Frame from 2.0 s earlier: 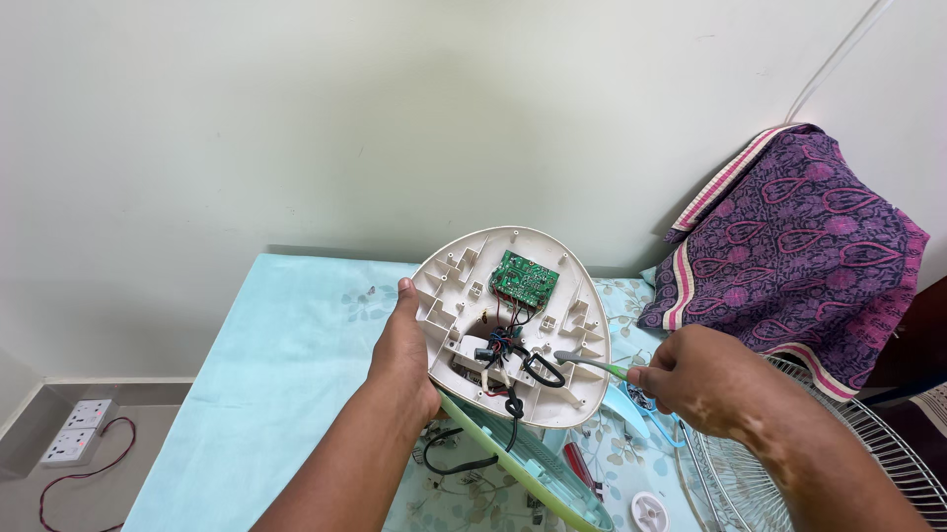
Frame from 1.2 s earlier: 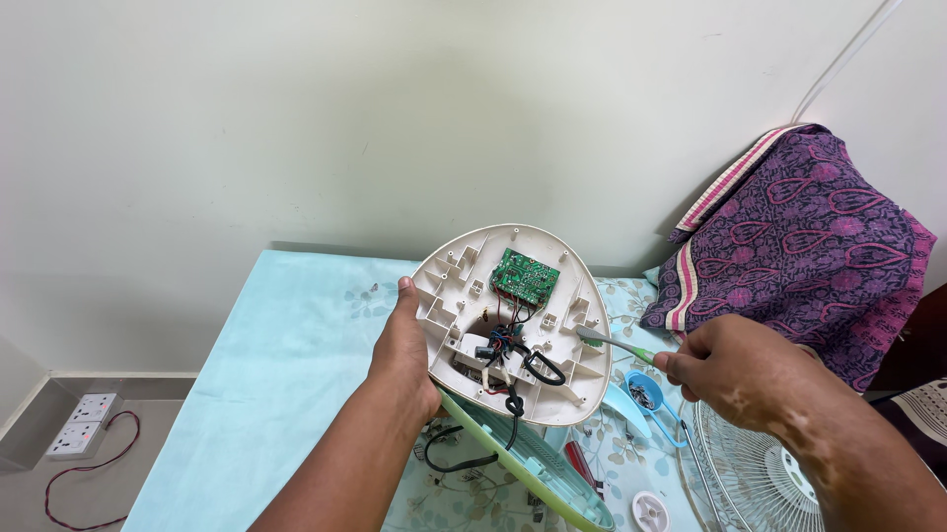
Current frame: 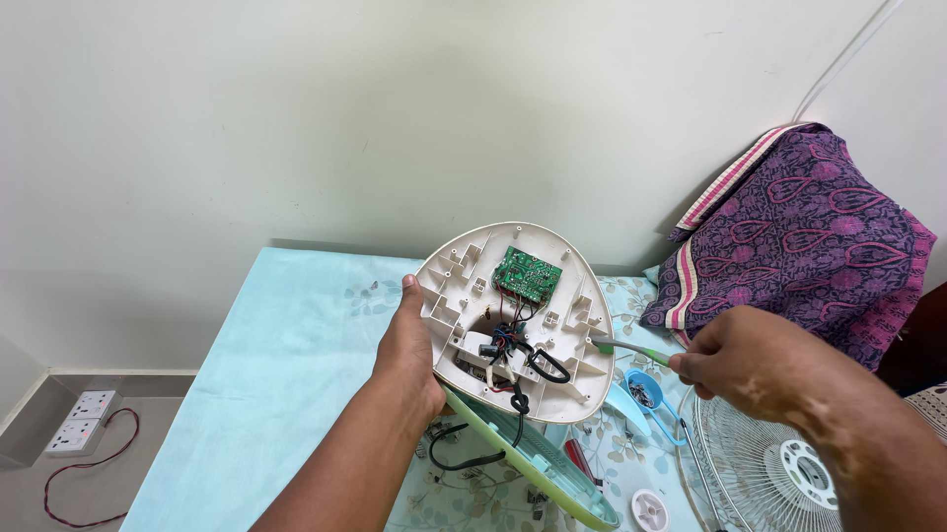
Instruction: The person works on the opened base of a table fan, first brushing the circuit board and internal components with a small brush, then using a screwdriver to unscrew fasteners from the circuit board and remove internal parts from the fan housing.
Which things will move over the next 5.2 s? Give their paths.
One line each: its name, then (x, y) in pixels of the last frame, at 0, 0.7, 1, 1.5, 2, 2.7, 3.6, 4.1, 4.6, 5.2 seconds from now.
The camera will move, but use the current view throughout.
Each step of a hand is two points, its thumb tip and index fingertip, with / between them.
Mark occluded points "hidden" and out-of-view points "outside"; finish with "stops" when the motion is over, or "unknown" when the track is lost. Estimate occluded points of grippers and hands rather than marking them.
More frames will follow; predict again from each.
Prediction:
green toothbrush: (651, 355) (649, 370) (635, 370) (636, 364) (603, 365) (559, 310) (557, 308) (565, 307) (561, 297) (568, 304)
left hand: (406, 280)/(438, 299) (406, 280)/(439, 297) (402, 285)/(433, 304) (402, 279)/(433, 300) (403, 282)/(432, 302) (396, 282)/(426, 298) (473, 316)/(446, 261) (439, 331)/(458, 264) (457, 334)/(470, 262) (461, 345)/(466, 265)
right hand: (672, 363)/(699, 400) (661, 374)/(702, 421) (647, 375)/(688, 425) (657, 376)/(691, 417) (616, 377)/(650, 410) (575, 326)/(575, 342) (572, 323)/(577, 334) (581, 321)/(587, 334) (575, 310)/(578, 325) (585, 315)/(590, 332)

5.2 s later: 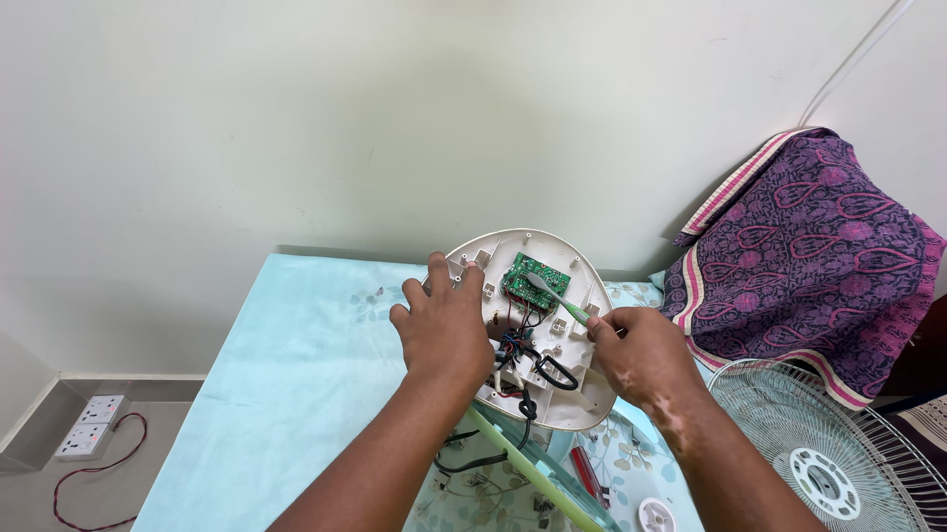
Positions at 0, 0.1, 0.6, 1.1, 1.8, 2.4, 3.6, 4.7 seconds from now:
green toothbrush: (573, 310) (572, 311) (565, 307) (567, 307) (545, 312) (556, 310) (555, 301) (553, 331)
right hand: (590, 322)/(595, 339) (588, 324)/(592, 340) (583, 321)/(587, 340) (585, 321)/(588, 339) (561, 321)/(566, 336) (576, 320)/(579, 336) (574, 312)/(576, 330) (582, 342)/(580, 334)

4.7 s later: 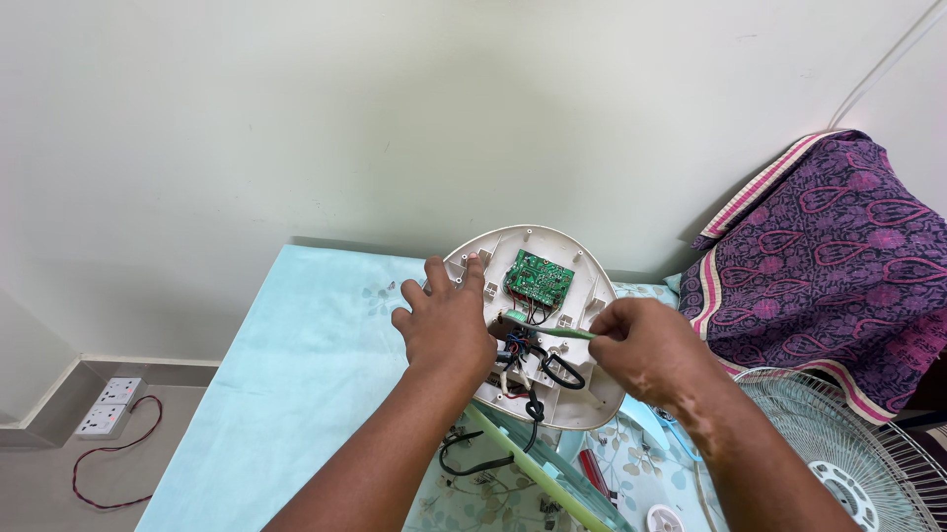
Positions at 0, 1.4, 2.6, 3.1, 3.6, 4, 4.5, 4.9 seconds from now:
green toothbrush: (565, 332) (541, 309) (532, 306) (522, 305) (520, 303) (523, 319) (529, 327) (543, 319)
right hand: (595, 344)/(593, 336) (541, 309)/(542, 299) (553, 291)/(556, 279) (534, 285)/(541, 278) (519, 278)/(530, 295) (518, 288)/(531, 317) (534, 296)/(542, 316) (518, 315)/(522, 332)

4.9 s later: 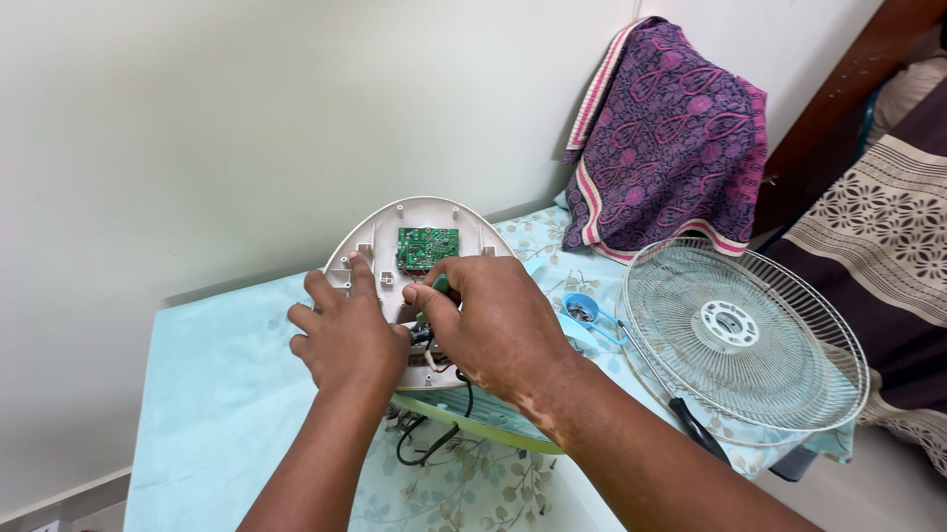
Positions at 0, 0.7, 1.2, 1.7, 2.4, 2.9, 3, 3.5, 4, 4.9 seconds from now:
green toothbrush: (440, 285) (437, 304) (473, 289) (484, 295) (476, 330) (475, 338) (475, 338) (482, 303) (448, 338) (436, 326)
left hand: (400, 337)/(354, 260) (400, 335)/(354, 257) (406, 339)/(357, 259) (401, 338)/(351, 260) (402, 339)/(350, 263) (398, 339)/(346, 261) (398, 340)/(344, 263) (397, 342)/(344, 268) (401, 340)/(343, 263) (389, 343)/(323, 271)
right hand: (413, 292)/(426, 305) (422, 279)/(433, 290) (461, 257)/(480, 271) (471, 261)/(499, 278) (475, 311)/(488, 330) (473, 330)/(486, 342) (472, 322)/(480, 336) (470, 285)/(483, 311) (430, 343)/(439, 340) (436, 308)/(437, 318)

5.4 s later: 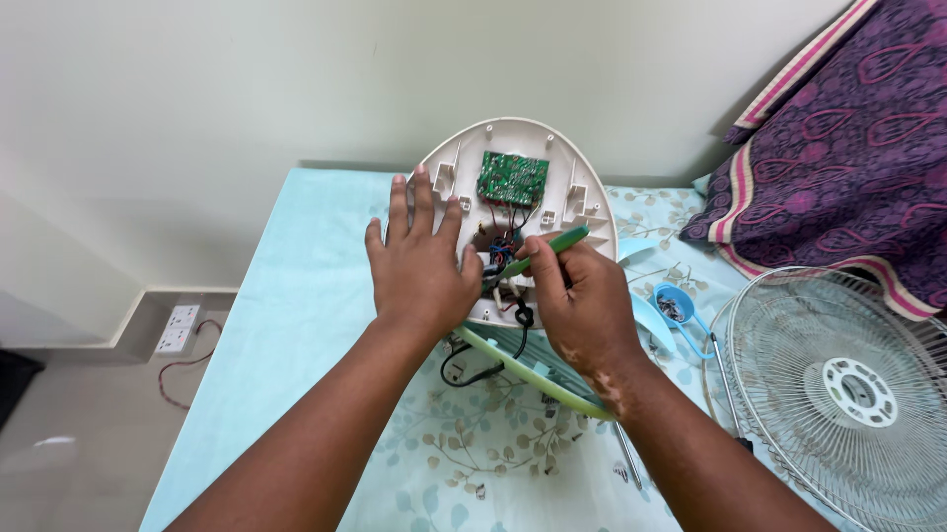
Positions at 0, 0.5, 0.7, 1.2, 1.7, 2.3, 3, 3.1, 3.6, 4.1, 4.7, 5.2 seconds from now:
green toothbrush: (524, 263) (529, 259) (531, 248) (557, 259) (582, 244) (572, 259) (573, 260) (574, 263) (568, 253) (567, 236) (539, 220) (524, 214)
left hand: (466, 257)/(450, 203) (466, 257)/(449, 199) (459, 251)/(451, 186) (475, 261)/(463, 189) (479, 268)/(464, 196) stops
right hand: (531, 245)/(523, 259) (536, 241)/(525, 255) (541, 232)/(530, 250) (555, 251)/(547, 271) (567, 249)/(565, 238) (555, 264)/(550, 248) (560, 270)/(551, 249) (565, 275)/(553, 254) (555, 264)/(548, 244) (557, 249)/(546, 234) (527, 226)/(522, 222) (502, 238)/(520, 227)

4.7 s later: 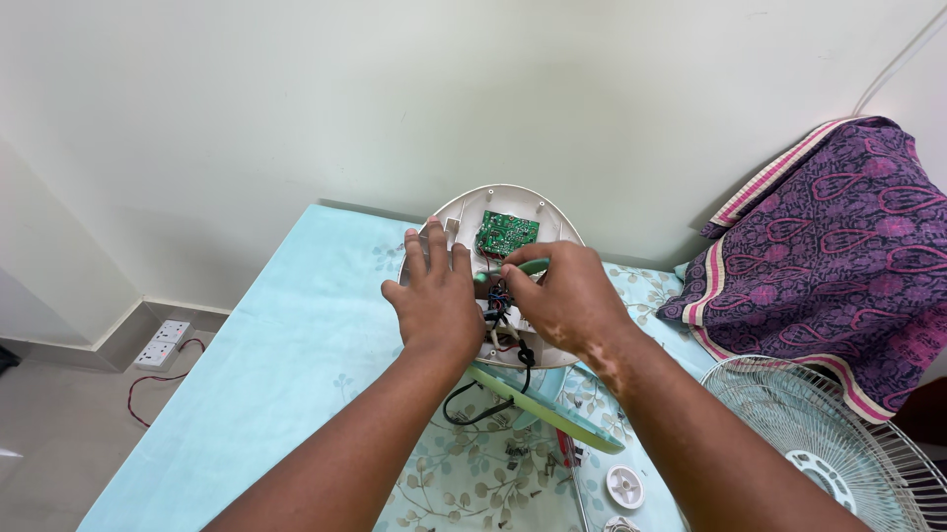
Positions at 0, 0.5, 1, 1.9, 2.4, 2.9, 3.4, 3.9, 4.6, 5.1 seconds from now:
green toothbrush: (518, 269) (509, 266) (495, 264) (495, 268) (496, 272) (487, 296) (502, 252) (493, 285) (513, 276) (543, 232)
right hand: (507, 272)/(504, 270) (486, 284)/(505, 277) (490, 248)/(492, 240) (490, 254)/(493, 252) (494, 253)/(496, 249) (479, 278)/(485, 272) (509, 226)/(515, 224) (493, 271)/(495, 263) (513, 265)/(514, 256) (570, 203)/(575, 197)

